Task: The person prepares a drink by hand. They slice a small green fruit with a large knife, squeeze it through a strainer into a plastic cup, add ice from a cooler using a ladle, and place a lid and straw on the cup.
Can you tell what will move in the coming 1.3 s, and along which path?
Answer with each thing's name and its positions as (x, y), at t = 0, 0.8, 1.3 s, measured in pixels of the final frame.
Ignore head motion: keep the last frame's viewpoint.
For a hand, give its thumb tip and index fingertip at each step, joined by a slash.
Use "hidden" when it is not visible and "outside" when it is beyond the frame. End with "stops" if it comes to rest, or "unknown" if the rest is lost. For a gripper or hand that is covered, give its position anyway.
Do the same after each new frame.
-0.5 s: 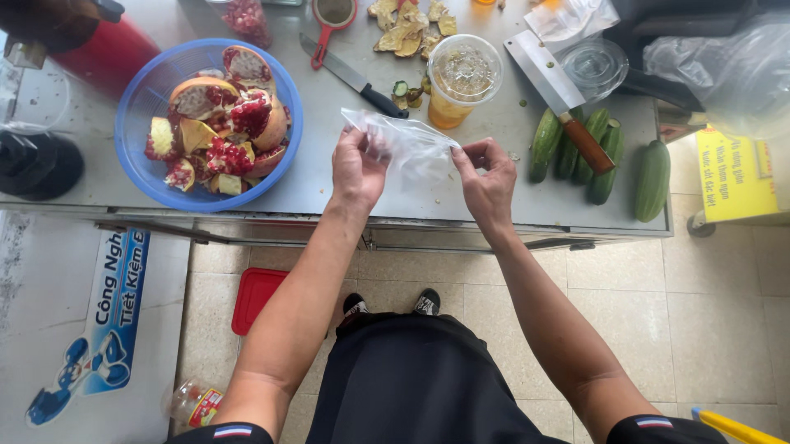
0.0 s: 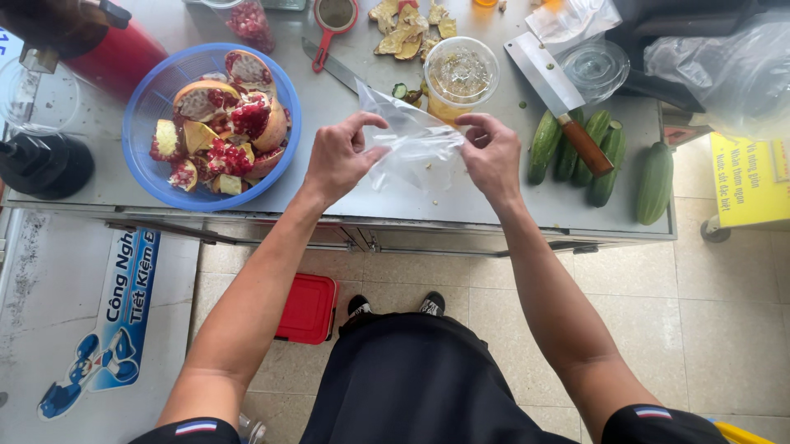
clear plastic bag: (410, 138) (393, 137) (414, 92)
left hand: (387, 147)/(383, 126) (383, 144)/(374, 141) (384, 121)/(376, 133)
right hand: (445, 141)/(452, 109) (426, 165)/(425, 144) (454, 133)/(478, 87)

